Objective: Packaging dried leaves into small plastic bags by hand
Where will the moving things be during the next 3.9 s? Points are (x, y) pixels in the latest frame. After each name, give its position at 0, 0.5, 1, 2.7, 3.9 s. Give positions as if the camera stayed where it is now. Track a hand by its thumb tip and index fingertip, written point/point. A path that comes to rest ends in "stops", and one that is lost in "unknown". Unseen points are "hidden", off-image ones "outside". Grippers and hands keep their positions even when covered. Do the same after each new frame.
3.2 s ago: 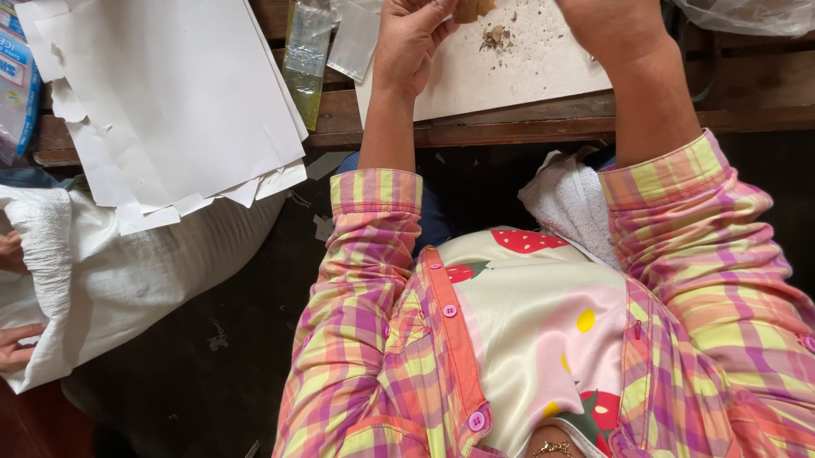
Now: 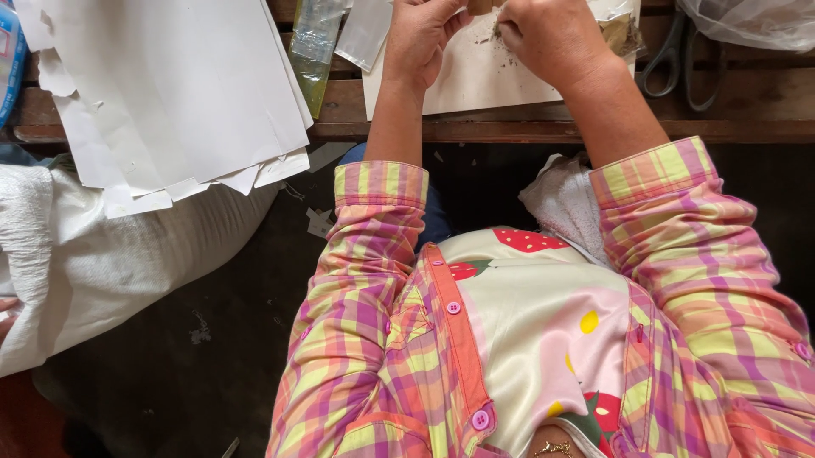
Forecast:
small clear plastic bag of dried leaves: (480, 5) (489, 8) hidden outside outside

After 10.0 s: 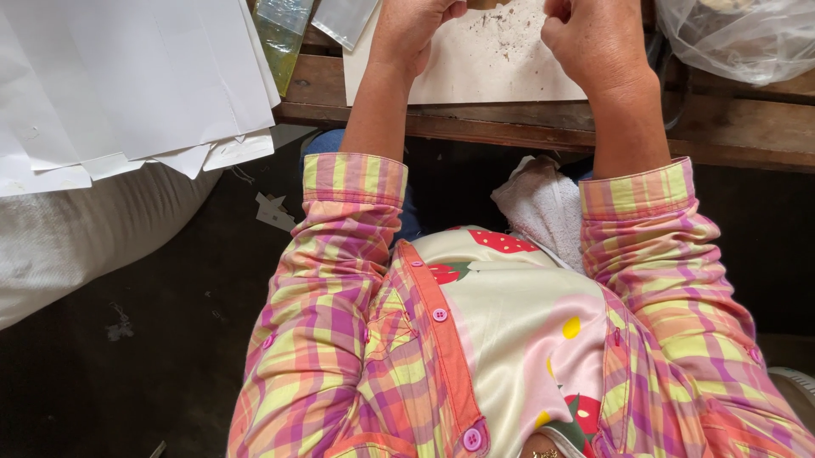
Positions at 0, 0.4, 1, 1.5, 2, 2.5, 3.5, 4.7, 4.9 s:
small clear plastic bag of dried leaves: (484, 4) outside outside outside outside (520, 0) (521, 1) (530, 22) (529, 23)
dried brown leaf: hidden hidden hidden hidden hidden hidden outside (551, 8) (546, 13)
left hand: outside outside outside outside (523, 12)/outside (516, 21)/outside (517, 20)/outside (521, 45)/(546, 23) (529, 48)/(547, 22)
right hand: (563, 24)/(553, 26) (552, 3)/(558, 20) outside outside outside outside outside outside (571, 1)/(572, 2)

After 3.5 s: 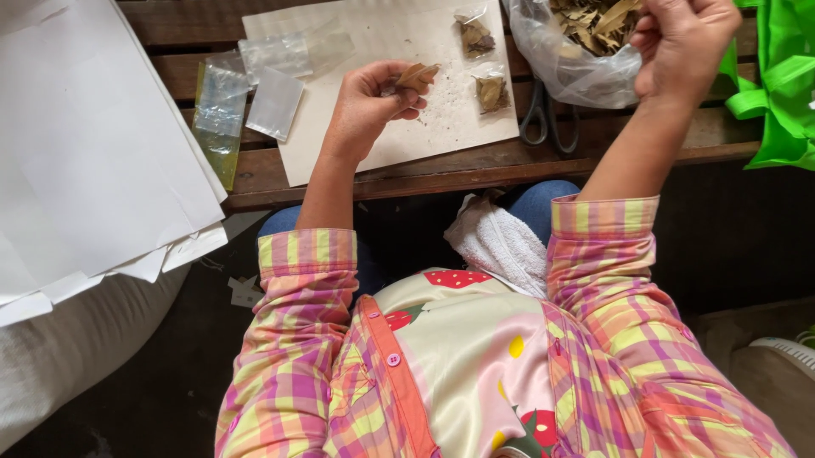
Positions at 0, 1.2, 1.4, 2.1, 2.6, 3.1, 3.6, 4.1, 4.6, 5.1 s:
small clear plastic bag of dried leaves: (411, 80) (422, 95) (421, 97) (417, 86) (395, 73) (391, 79) (411, 84) (404, 88) (398, 85) (364, 75)
dried brown leaf: (618, 17) (431, 84) (429, 88) hidden hidden hidden hidden hidden hidden hidden
left hand: (413, 95)/(425, 74) (421, 113)/(434, 94) (427, 115)/(435, 94) (411, 83)/(419, 67) (390, 68)/(396, 57) (397, 70)/(401, 50) (370, 54)/(431, 78) (389, 59)/(433, 71) (391, 61)/(418, 68) (349, 47)/(373, 55)
right hand: outside/(669, 12) (440, 77)/(448, 64) (446, 77)/(445, 78) (436, 86)/(437, 76) (424, 88)/(417, 66) (408, 79)/(406, 77) (432, 55)/(433, 57) (438, 62)/(436, 61) (417, 69)/(418, 63) (447, 125)/(443, 122)

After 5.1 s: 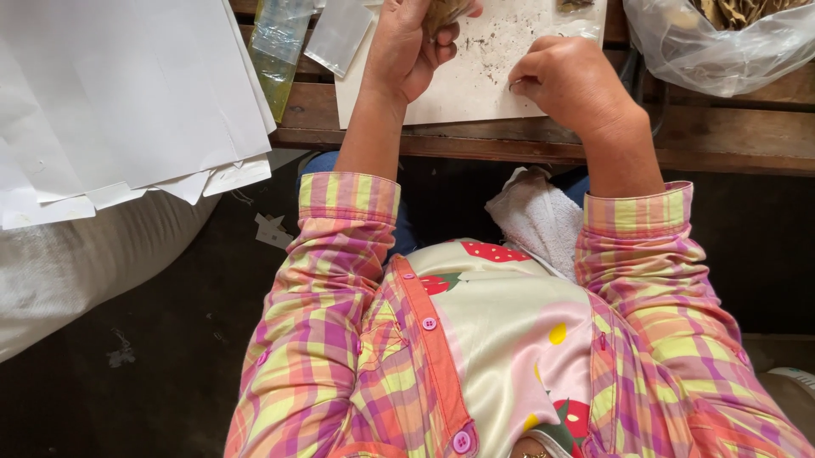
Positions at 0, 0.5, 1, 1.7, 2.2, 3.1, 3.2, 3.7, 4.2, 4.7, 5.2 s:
small clear plastic bag of dried leaves: (446, 13) (449, 20) (480, 18) (471, 26) (471, 27) (473, 18) (476, 17) (478, 14) (468, 6) (500, 1) (494, 10)
left hand: outside outside outside/(491, 2) outside/(496, 8) (474, 5)/(496, 9) outside/(491, 5) outside/(489, 5) outside outside (500, 21)/(518, 9) (507, 38)/(517, 17)
right hand: (518, 87)/(514, 83) (525, 87)/(524, 89) (556, 34)/(548, 45) (527, 82)/(529, 76) (527, 91)/(537, 102) (500, 68)/(503, 76) (498, 64)/(505, 74) outside/(535, 7) (476, 19)/outside outside (526, 0)/outside

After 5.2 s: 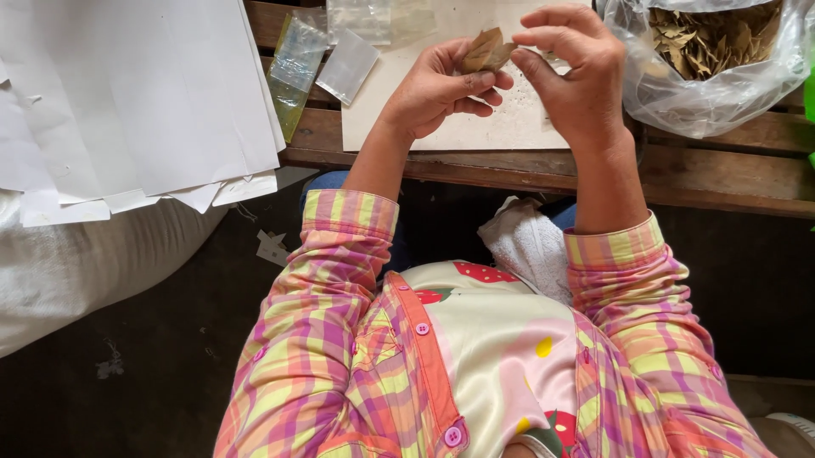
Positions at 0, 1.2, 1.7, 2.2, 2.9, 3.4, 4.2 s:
small clear plastic bag of dried leaves: (485, 53) (473, 80) (474, 83) (460, 67) (485, 73) (493, 77) (499, 75)
left hand: (496, 78)/(506, 60) (478, 47)/(482, 54) (490, 57)/(492, 54) (467, 37)/(471, 35) (480, 48)/(483, 42) (478, 42)/(489, 42) (487, 56)/(493, 58)
right hand: (512, 47)/(517, 36) (483, 80)/(488, 62) (489, 69)/(489, 63) (487, 65)/(501, 32) (492, 46)/(497, 42) (490, 56)/(493, 70) (519, 43)/(512, 41)

